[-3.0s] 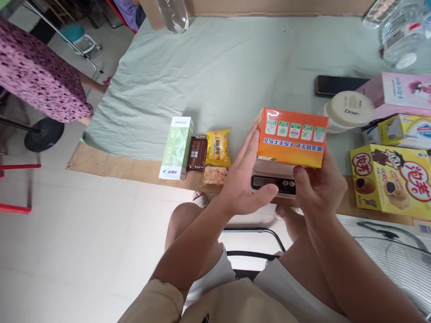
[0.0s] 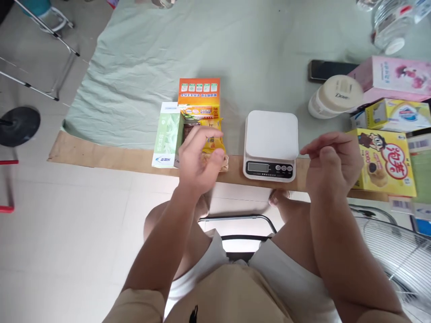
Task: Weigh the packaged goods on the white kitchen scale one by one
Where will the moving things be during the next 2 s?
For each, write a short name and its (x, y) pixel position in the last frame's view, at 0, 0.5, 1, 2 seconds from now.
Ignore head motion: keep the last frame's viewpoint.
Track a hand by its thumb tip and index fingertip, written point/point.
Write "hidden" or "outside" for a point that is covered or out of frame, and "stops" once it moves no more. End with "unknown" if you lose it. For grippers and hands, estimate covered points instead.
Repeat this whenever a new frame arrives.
left hand: (222, 149)/(227, 140) (242, 131)/(246, 121) (309, 158)/(299, 152) (360, 164)/(348, 146)
right hand: (318, 148)/(320, 141) (307, 158)/(310, 164) (327, 168)/(330, 160) (346, 158)/(356, 146)

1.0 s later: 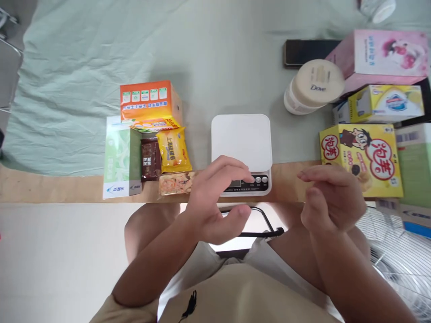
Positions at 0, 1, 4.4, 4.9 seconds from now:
yellow cream puff box: (362, 159) (362, 159) (225, 108) (133, 120)
left hand: (257, 212)/(257, 187) (323, 217)/(316, 174) (191, 159)/(189, 107) (61, 146)/(78, 136)
right hand: (301, 187)/(302, 180) (322, 171)/(332, 159) (242, 155)/(251, 106) (165, 177)/(173, 118)

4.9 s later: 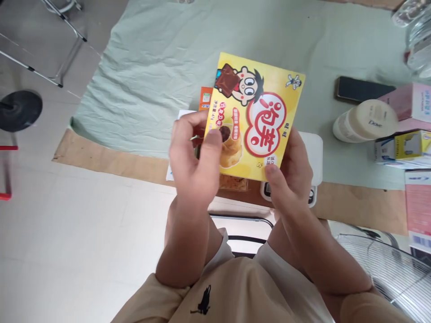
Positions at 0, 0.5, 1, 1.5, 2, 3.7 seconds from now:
yellow cream puff box: (253, 117) (140, 147) (137, 149) (141, 149) stops
left hand: (217, 125)/(220, 120) (114, 152)/(108, 156) (123, 158)/(118, 154) (90, 151)/(93, 157) (386, 205)/(392, 228) unknown

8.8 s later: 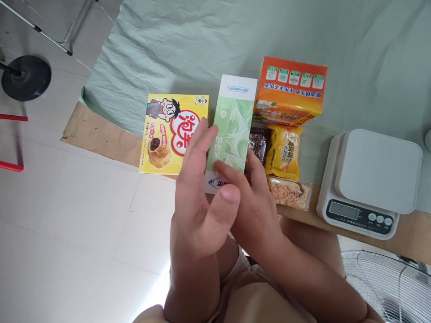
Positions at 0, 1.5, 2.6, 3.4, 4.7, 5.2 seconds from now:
pink toothpaste box: hidden outside outside outside (353, 97) (339, 107)
left hand: (232, 193)/(222, 129) outside outside outside outside/(395, 115) (409, 124)/(353, 107)

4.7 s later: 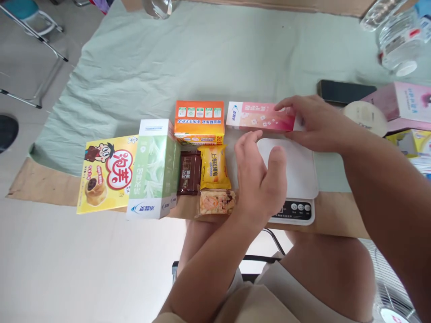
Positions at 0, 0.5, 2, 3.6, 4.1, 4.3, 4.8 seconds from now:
pink toothpaste box: (263, 116) (258, 124) (263, 123) stops
cream Dove jar: (366, 118) (366, 118) (428, 125) (133, 80) (142, 114) (150, 116) (121, 107)
left hand: (279, 142)/(264, 133) (270, 139)/(249, 129) outside/(424, 108) (44, 55)/(84, 93) (114, 104)/(115, 113) (129, 120)/(124, 117) (122, 69)/(154, 105)
right hand: (284, 135)/(272, 111) (283, 128)/(265, 106) unknown

